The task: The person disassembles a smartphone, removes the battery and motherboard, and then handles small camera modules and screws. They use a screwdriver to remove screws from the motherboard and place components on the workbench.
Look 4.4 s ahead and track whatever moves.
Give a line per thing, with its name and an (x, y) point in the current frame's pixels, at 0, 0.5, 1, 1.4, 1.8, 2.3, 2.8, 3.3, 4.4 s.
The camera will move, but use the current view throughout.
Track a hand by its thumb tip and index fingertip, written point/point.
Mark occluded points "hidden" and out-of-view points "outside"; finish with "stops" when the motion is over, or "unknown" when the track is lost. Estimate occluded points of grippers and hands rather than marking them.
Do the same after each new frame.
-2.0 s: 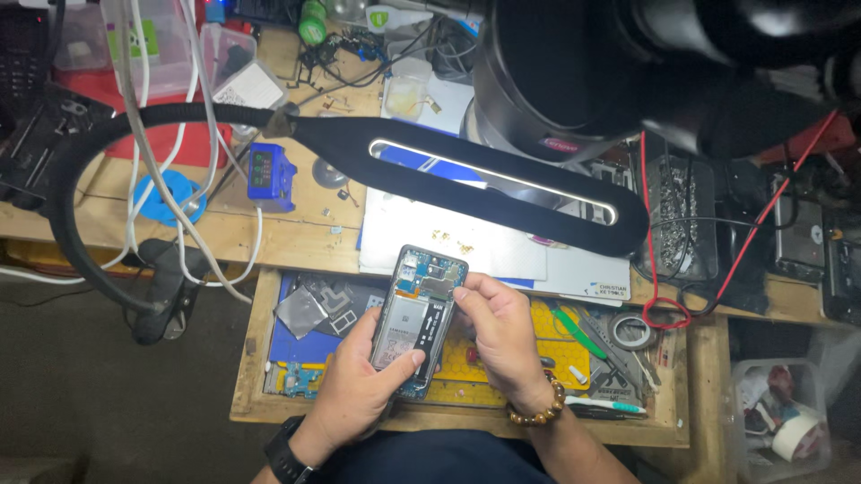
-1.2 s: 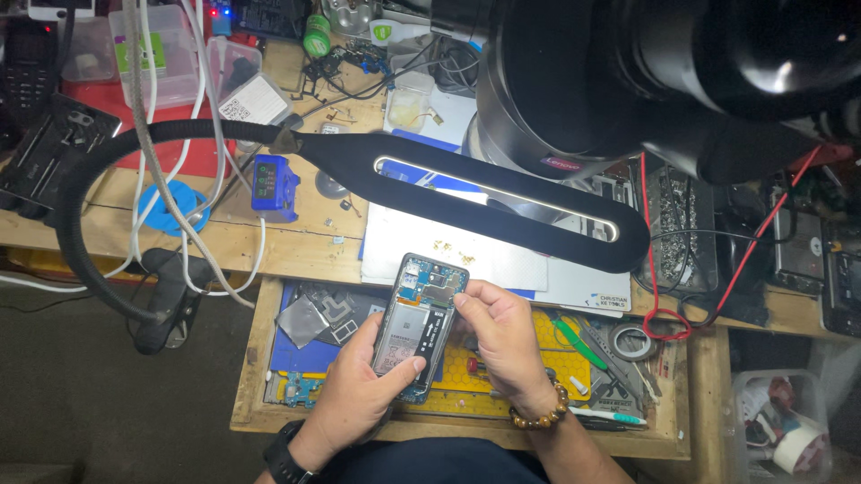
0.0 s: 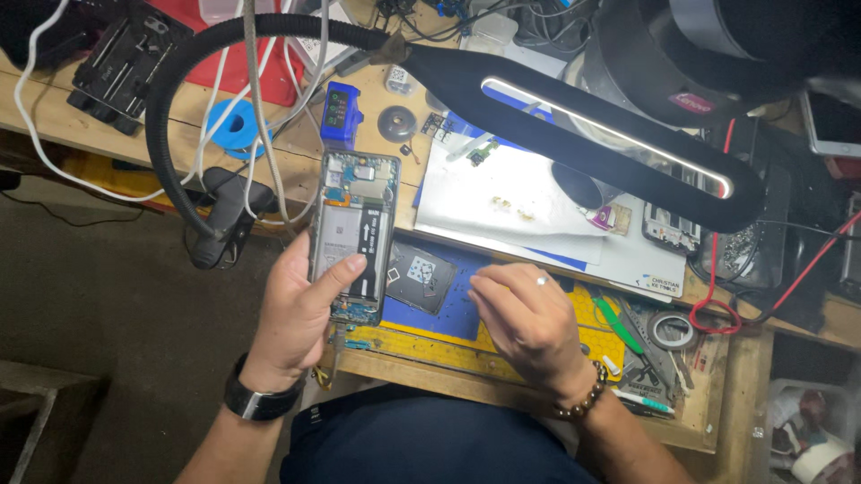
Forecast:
opened smartphone: (352, 237) (367, 260) (370, 270) (400, 276) (395, 272) (408, 260) (407, 254) (424, 257) (468, 300)
grey charging cable: (332, 356) (346, 368) (350, 373) (372, 377) (373, 372) (388, 363) (391, 362) (404, 364) hidden
white paper sheet on blue mat: (509, 196) (536, 178) (554, 192) (516, 183) (511, 177) (522, 181) (520, 186) (506, 214) (500, 194)
small clear plastic box with QR label: hidden hidden hidden (500, 225) (494, 221) (497, 219) (533, 230) (569, 242) (561, 237)
left hand: (359, 259)/(364, 229) (374, 282)/(374, 254) (379, 292)/(377, 261) (405, 299)/(406, 272) (403, 294)/(403, 262) (414, 286)/(414, 251) (416, 279)/(418, 247) (430, 284)/(427, 253) (466, 327)/(461, 302)
right hand: (474, 294)/(476, 282) (422, 117)/(407, 67) (435, 178)/(437, 134) (509, 250)/(523, 217) (513, 222)/(525, 200) (505, 239)/(517, 206) (630, 234)/(664, 212) (579, 263)/(600, 241) (513, 307)/(513, 293)

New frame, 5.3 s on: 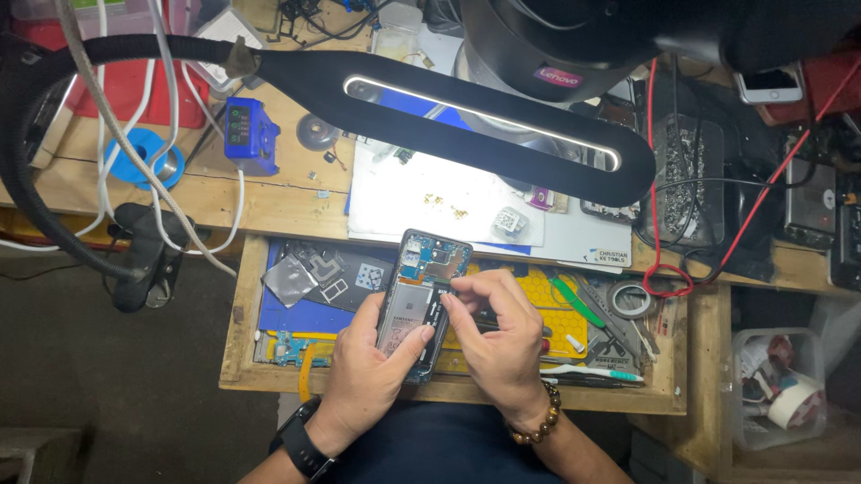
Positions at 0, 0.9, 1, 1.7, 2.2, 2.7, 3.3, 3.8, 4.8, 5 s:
opened smartphone: (421, 305) (415, 289) (419, 289) (412, 286) (410, 286) (407, 293) (397, 308) (402, 303) (334, 271) (329, 283)
grey charging cable: hidden (379, 392) (384, 393) (376, 395) (376, 394) (373, 398) (377, 402) (373, 399) (362, 367) (372, 372)
left hand: (428, 328)/(414, 302) (331, 340)/(312, 322) (342, 342)/(318, 326) (320, 310)/(290, 293) (324, 316)/(300, 298) (334, 326)/(327, 310) (404, 326)/(404, 291) (409, 322)/(409, 284) (350, 280)/(344, 257) (346, 287)/(335, 264)
right hand: (447, 299)/(455, 285) (424, 292)/(425, 273) (425, 295)/(428, 273) (420, 293)/(421, 272) (418, 292)/(418, 271) (416, 297)/(417, 275) (417, 309)/(407, 290) (413, 292)/(414, 276) (369, 381)/(380, 366) (360, 369)/(380, 371)

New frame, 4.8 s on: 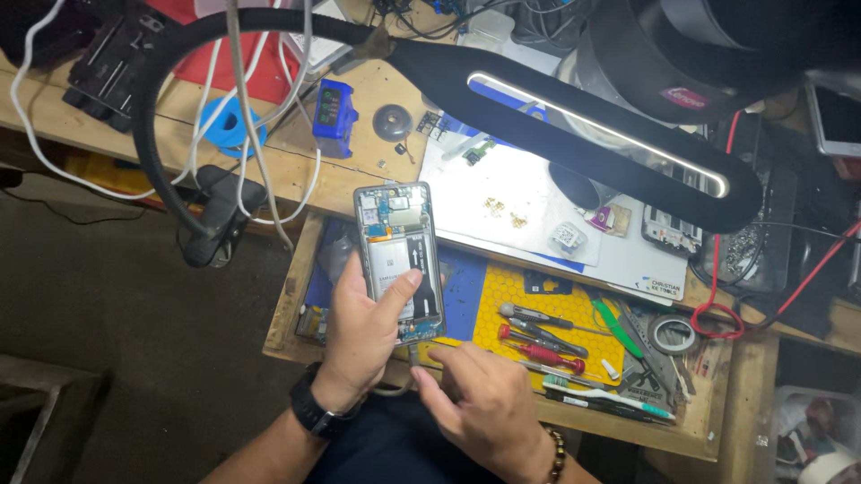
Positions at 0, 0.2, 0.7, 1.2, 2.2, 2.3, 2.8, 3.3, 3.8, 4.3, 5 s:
opened smartphone: (400, 262) (394, 272) (389, 272) (428, 312) (475, 318) (476, 319) (478, 323) (469, 323) (472, 324) (476, 329) (474, 331)
grey charging cable: (414, 360) (423, 366) (366, 412) hidden hidden hidden hidden hidden hidden hidden hidden
left hand: (415, 273)/(410, 250) (411, 279)/(402, 255) (405, 285)/(401, 254) (439, 329)/(433, 297) (486, 337)/(478, 300) (486, 338)/(478, 299) (483, 345)/(476, 307) (482, 340)/(479, 305) (486, 343)/(480, 310) (487, 348)/(479, 308) (489, 343)/(486, 305)
right hand: (419, 375)/(432, 362) (411, 362)/(430, 367) (383, 427)/(385, 414) (463, 338)/(461, 321) (485, 304)/(487, 290) (484, 306)/(486, 292) (487, 311)/(493, 305) (513, 313)/(514, 300) (505, 314)/(510, 301) (505, 318)/(511, 310) (519, 296)/(513, 279)

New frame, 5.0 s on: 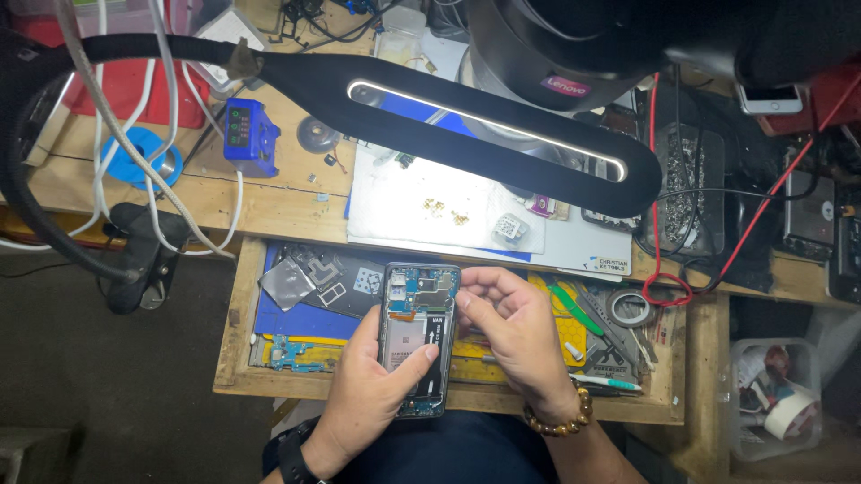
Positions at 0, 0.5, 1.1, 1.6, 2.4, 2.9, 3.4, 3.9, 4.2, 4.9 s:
opened smartphone: (417, 339) (417, 336) (412, 333) (415, 338) (409, 343) (409, 344) (375, 340) (371, 339) (382, 348) (408, 347)
white paper sheet on blue mat: (447, 199) (447, 199) (447, 199) (447, 199) (447, 199) (447, 199) (422, 187) (449, 192) (445, 205) (443, 200)
left hand: (433, 349)/(428, 310) (432, 343)/(427, 312) (426, 339)/(422, 310) (426, 347)/(421, 319) (419, 345)/(417, 315) (419, 345)/(418, 313) (387, 339)/(382, 313) (388, 344)/(377, 306) (398, 351)/(384, 314) (425, 355)/(404, 306)
right hand: (461, 296)/(456, 278) (461, 291)/(455, 281) (463, 300)/(468, 281) (462, 306)/(468, 281) (455, 298)/(453, 274) (452, 293)/(448, 272) (400, 204)/(399, 186) (497, 259)/(498, 245) (524, 250)/(534, 229) (503, 255)/(523, 224)

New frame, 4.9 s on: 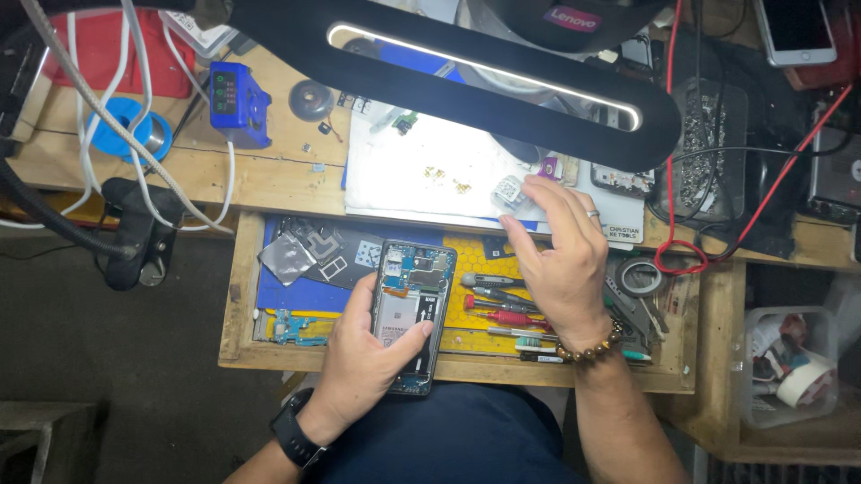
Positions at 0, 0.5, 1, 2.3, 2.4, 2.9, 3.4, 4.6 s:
opened smartphone: (409, 317) (404, 313) (398, 316) (364, 310) stops
small clear plastic box with QR label: (511, 194) (510, 193) (503, 206) (411, 273) (410, 274) (399, 283) (412, 284) (405, 287)
left hand: (427, 325)/(405, 276) (420, 322)/(390, 279) (401, 316)/(381, 281) (372, 316)/(326, 274) (372, 316)/(327, 277) (397, 303)/(389, 257) (406, 303)/(400, 261) (400, 303)/(390, 264)
right hand: (506, 221)/(527, 187) (504, 216)/(522, 185) (501, 228)/(518, 198) (415, 294)/(415, 250) (412, 295)/(412, 250) (421, 299)/(418, 256) (435, 272)/(432, 287) (433, 293)/(429, 277)

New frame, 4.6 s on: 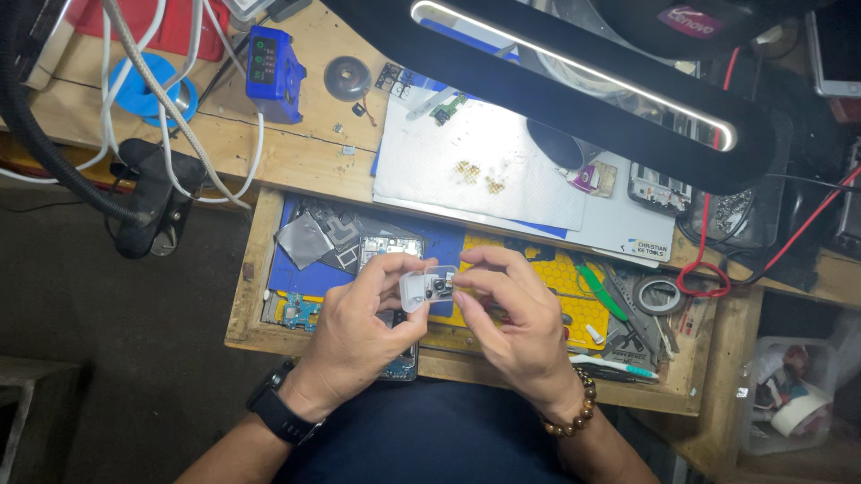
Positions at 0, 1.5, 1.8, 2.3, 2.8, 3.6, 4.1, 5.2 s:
small clear plastic box with QR label: (428, 286) (418, 268) (421, 265) (426, 262) (426, 268) (428, 265) (431, 271) (429, 272)
small black camera module: (441, 285) (476, 177) stops
small black camera module: hidden hidden (439, 257) (505, 188) stops
small black camera module: hidden hidden hidden (439, 255) (455, 231) (483, 193) stops
small black camera module: hidden hidden hidden (443, 269) (443, 270) (445, 272) hidden (468, 187)
left hand: (427, 305)/(420, 263) (422, 285)/(417, 241) (423, 281)/(418, 245) (424, 279)/(419, 243) (429, 286)/(424, 245) (427, 283)/(422, 243) (432, 290)/(428, 245) (429, 290)/(425, 248)
right hand: (461, 298)/(458, 280) (432, 273)/(434, 251) (436, 266)/(442, 245) (496, 198)/(506, 180) (440, 274)/(445, 253) (476, 220)/(483, 207) (449, 282)/(456, 271) (434, 280)/(445, 268)

